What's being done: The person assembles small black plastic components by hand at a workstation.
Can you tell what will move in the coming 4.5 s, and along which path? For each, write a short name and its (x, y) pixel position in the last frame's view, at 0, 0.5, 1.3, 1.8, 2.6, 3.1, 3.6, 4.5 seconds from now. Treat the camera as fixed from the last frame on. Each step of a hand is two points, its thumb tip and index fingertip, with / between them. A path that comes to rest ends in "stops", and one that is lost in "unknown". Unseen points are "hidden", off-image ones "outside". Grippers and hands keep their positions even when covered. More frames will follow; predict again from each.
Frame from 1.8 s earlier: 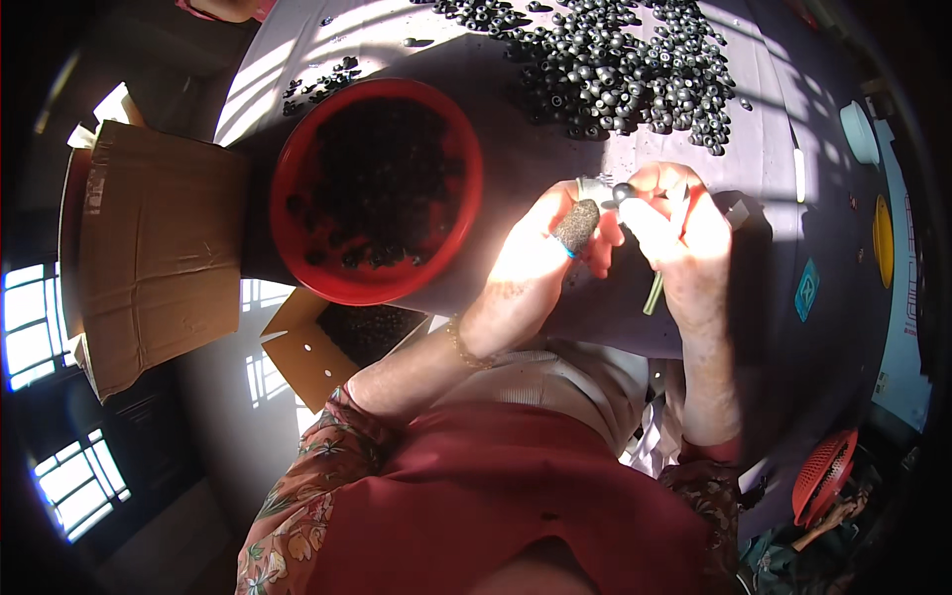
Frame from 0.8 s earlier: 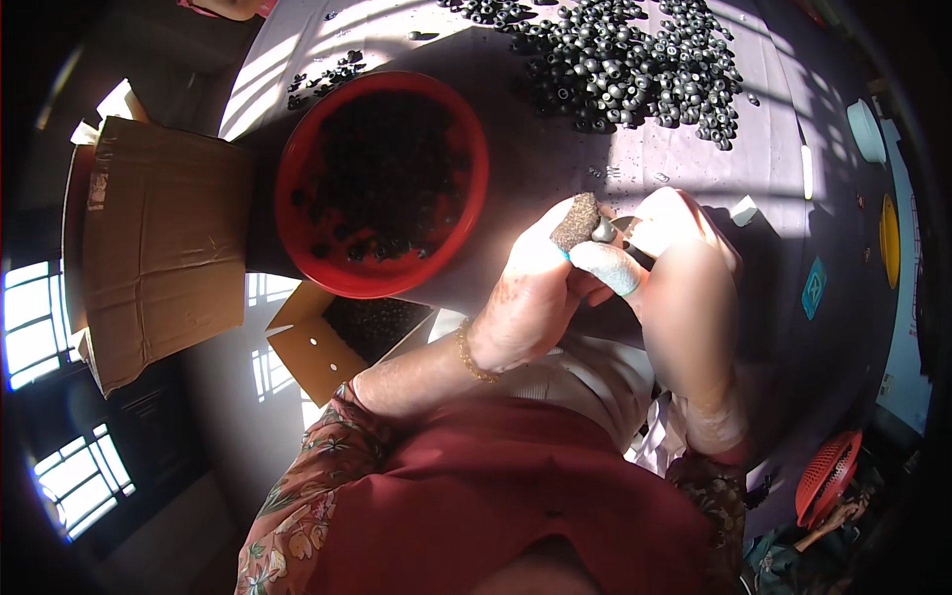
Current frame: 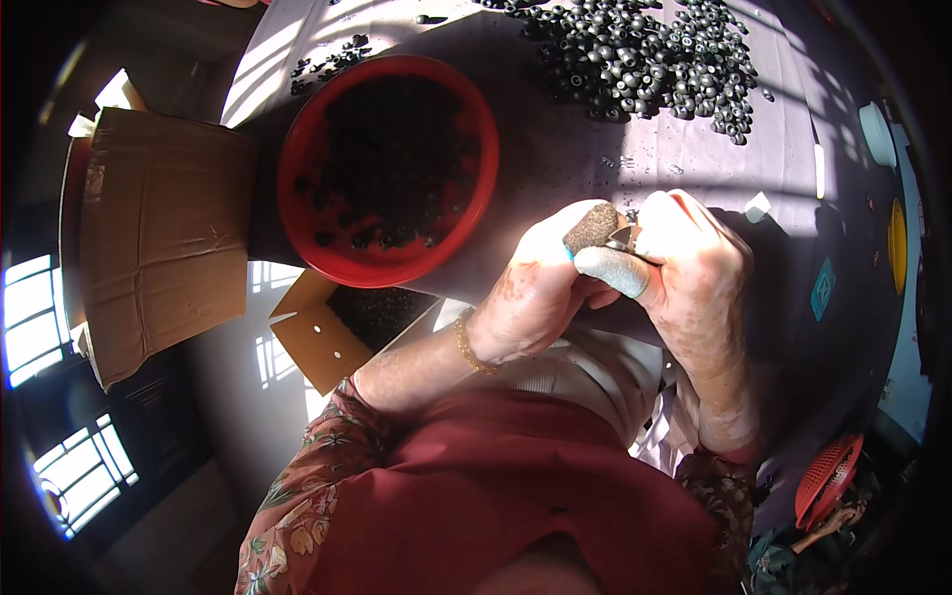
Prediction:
small knife with yellow-green handle: (632, 242) (696, 234) (611, 112) (676, 186) (646, 205) (631, 229) (627, 232) (634, 219)
small black plastic bead: hidden hidden hidden (617, 164) (596, 193) (614, 230) (608, 232) (593, 212)
left hand: (605, 232)/(622, 231) (600, 219)/(629, 258) (381, 179)/(378, 150) (559, 180)/(592, 188) (571, 184)/(607, 202) (605, 223)/(622, 215) (602, 219)/(603, 229) (572, 191)/(591, 242)
right hand: (586, 256)/(640, 249) (670, 251)/(665, 234) (628, 137)/(625, 119) (630, 175)/(630, 157) (621, 218)/(638, 183) (583, 241)/(629, 234) (580, 242)/(639, 237) (647, 236)/(652, 207)

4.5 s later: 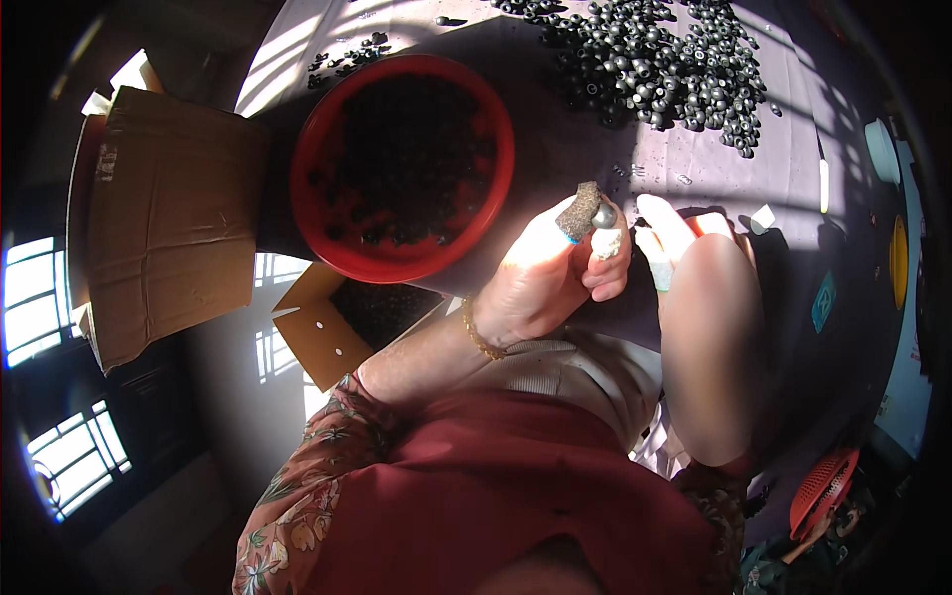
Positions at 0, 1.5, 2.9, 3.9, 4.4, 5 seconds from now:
small knife with yellow-green handle: (643, 225) (626, 237) (633, 244) (632, 214) (663, 101) (691, 174)
small black plastic bead: (604, 216) (610, 243) (617, 248) (583, 256) hidden hidden
left hand: (585, 195)/(601, 245) (601, 203)/(625, 228) (611, 222)/(625, 240) (569, 224)/(576, 264) (400, 180)/(397, 148) (612, 213)/(629, 214)
right hand: (655, 241)/(661, 214) (616, 254)/(638, 207) (599, 265)/(634, 260) (616, 226)/(632, 236) (669, 126)/(667, 127) (665, 184)/(663, 176)

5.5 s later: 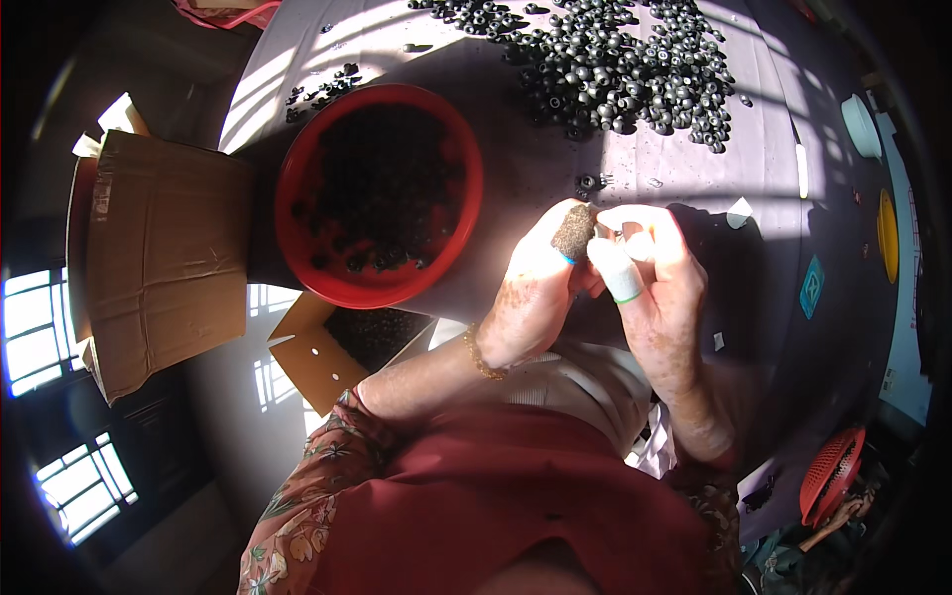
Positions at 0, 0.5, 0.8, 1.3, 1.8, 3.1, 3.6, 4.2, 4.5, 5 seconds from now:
small knife with yellow-green handle: (623, 238) (609, 241) (605, 247) (602, 255) (598, 248) (664, 241) (648, 181) (585, 171) (610, 220) (644, 210)
small black plastic bead: (601, 232) (592, 248) (587, 244) (579, 247) (577, 247) (574, 266) hidden hidden hidden hidden
small black plastic bead: (586, 183) (586, 183) (586, 183) (586, 183) (586, 183) (586, 183) (586, 183) (586, 188) (581, 199) (569, 227)
left hand: (582, 211)/(608, 227) (583, 236)/(604, 231) (568, 219)/(599, 228) (564, 212)/(590, 229) (563, 217)/(588, 229) (573, 229)/(587, 275) (357, 199)/(365, 160) (500, 229)/(516, 214) (581, 252)/(587, 216) (558, 209)/(587, 234)
right hand: (610, 242)/(620, 235) (564, 265)/(612, 259) (563, 259)/(609, 247) (566, 264)/(588, 225) (559, 263)/(604, 257) (628, 254)/(644, 266) (644, 199)/(641, 188) (604, 192)/(603, 178) (617, 239)/(624, 230) (611, 229)/(629, 233)

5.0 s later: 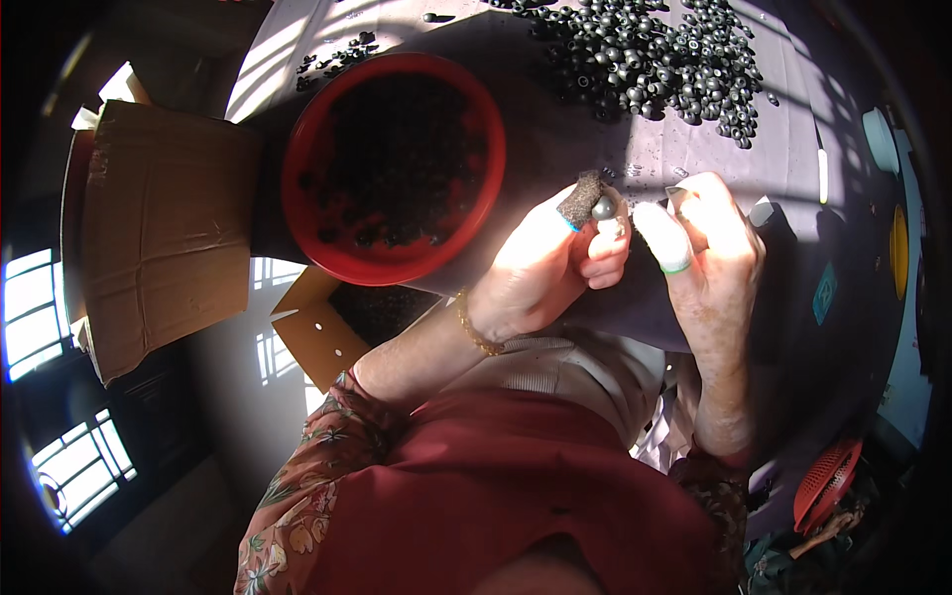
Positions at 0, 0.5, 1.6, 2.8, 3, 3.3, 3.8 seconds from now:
small knife with yellow-green handle: (677, 199) (636, 229) (664, 250) (616, 235) (615, 246) (659, 225) (614, 234)
small black plastic bead: (602, 210) (614, 224) (596, 241) (602, 226) (602, 234) (605, 229) (605, 223)
left hand: (589, 191)/(617, 219) (606, 205)/(622, 214) (600, 212)/(607, 251) (595, 195)/(614, 220) (598, 205)/(615, 229) (593, 199)/(610, 248) (591, 203)/(612, 216)
right hand: (642, 216)/(659, 222) (593, 233)/(634, 228) (618, 265)/(655, 254) (616, 253)/(631, 205) (614, 259)/(630, 210) (664, 235)/(669, 194) (603, 251)/(636, 201)

